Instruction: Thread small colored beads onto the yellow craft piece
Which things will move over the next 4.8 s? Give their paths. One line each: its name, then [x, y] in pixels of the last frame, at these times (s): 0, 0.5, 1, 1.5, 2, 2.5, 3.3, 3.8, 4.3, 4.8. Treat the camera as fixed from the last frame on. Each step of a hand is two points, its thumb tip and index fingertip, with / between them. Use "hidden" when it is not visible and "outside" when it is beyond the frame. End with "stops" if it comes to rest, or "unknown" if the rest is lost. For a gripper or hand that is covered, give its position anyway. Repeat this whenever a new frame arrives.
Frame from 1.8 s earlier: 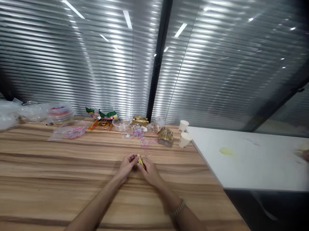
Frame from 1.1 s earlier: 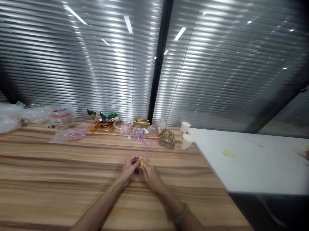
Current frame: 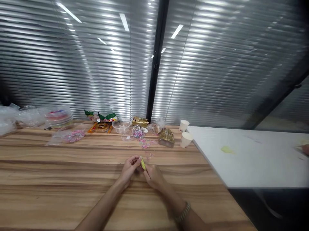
left hand: [142, 159]/[142, 162] [142, 159]/[144, 159] [145, 164]/[143, 160] [143, 161]/[141, 162] [142, 164]/[143, 159] [143, 163]/[144, 159] [145, 162]/[146, 161] [142, 160]/[139, 161] [144, 167]/[147, 164] [136, 162]/[139, 161]
right hand: [144, 171]/[138, 169] [139, 172]/[138, 172] [140, 167]/[141, 171] [140, 167]/[142, 171] [142, 165]/[140, 165] [141, 164]/[140, 165] [142, 166]/[142, 171] [142, 165]/[141, 171] [143, 162]/[144, 167] [148, 158]/[148, 158]

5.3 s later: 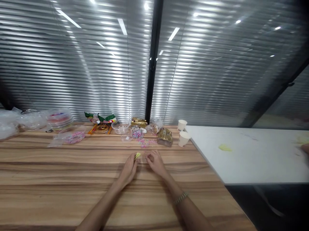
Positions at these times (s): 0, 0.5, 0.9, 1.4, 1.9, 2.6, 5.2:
folded yellow craft piece: [138, 156] [139, 159] [139, 162] [138, 162] [135, 158] [144, 162] hidden
left hand: [136, 160]/[139, 156] [142, 163]/[143, 158] [142, 164]/[141, 167] [143, 163]/[143, 166] [137, 156]/[139, 160] [143, 164]/[144, 170] [137, 163]/[137, 155]
right hand: [148, 158]/[146, 158] [145, 156]/[146, 158] [143, 161]/[143, 161] [143, 164]/[144, 168] [149, 158]/[145, 160] [143, 164]/[142, 168] [219, 152]/[217, 145]

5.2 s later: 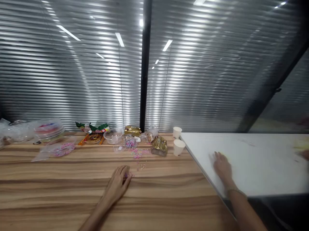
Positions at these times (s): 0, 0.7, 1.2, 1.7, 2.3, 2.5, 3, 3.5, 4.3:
yellow craft piece: hidden hidden [222, 168] [202, 164] [136, 173] [136, 176] [136, 180] [138, 181] [138, 178]
left hand: [130, 176]/[130, 167] [131, 173]/[133, 168] [147, 168]/[149, 167] [136, 171]/[141, 164] [133, 172]/[134, 169] [135, 172]/[135, 169] [135, 173]/[134, 172] [136, 173]/[137, 172] [135, 173]/[139, 166]

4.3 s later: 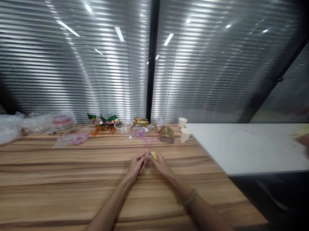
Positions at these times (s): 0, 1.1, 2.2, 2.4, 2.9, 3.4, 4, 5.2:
yellow craft piece: [154, 155] [150, 158] [150, 154] [151, 152] [146, 159] [148, 158] [148, 157] [159, 150]
left hand: [147, 156]/[149, 151] [147, 157]/[149, 156] [149, 158]/[150, 161] [151, 161]/[153, 162] [145, 154]/[146, 160] [147, 156]/[147, 159] [146, 153]/[144, 148] [148, 165]/[151, 167]
right hand: [149, 155]/[148, 156] [148, 161]/[145, 153] [152, 156]/[150, 159] [152, 154]/[149, 160] [149, 161]/[145, 161] [151, 160]/[148, 160] [149, 159]/[146, 159] [157, 150]/[156, 155]

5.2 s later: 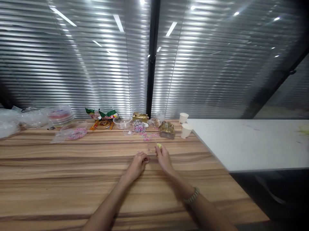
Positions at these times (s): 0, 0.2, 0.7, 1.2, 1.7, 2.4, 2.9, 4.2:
yellow craft piece: [159, 146] [156, 149] [151, 154] [157, 150] [151, 150] [146, 154] [153, 148] hidden
left hand: [147, 161]/[150, 163] [147, 158]/[150, 158] [147, 152]/[146, 152] [153, 162]/[155, 163] [145, 151]/[144, 148] [150, 157]/[150, 151] [153, 158]/[156, 161] [148, 154]/[145, 156]
right hand: [157, 146]/[156, 150] [151, 149]/[152, 152] [146, 155]/[147, 157] [153, 150]/[154, 153] [150, 152]/[145, 150] [149, 155]/[147, 156] [154, 148]/[154, 149] [149, 158]/[145, 160]

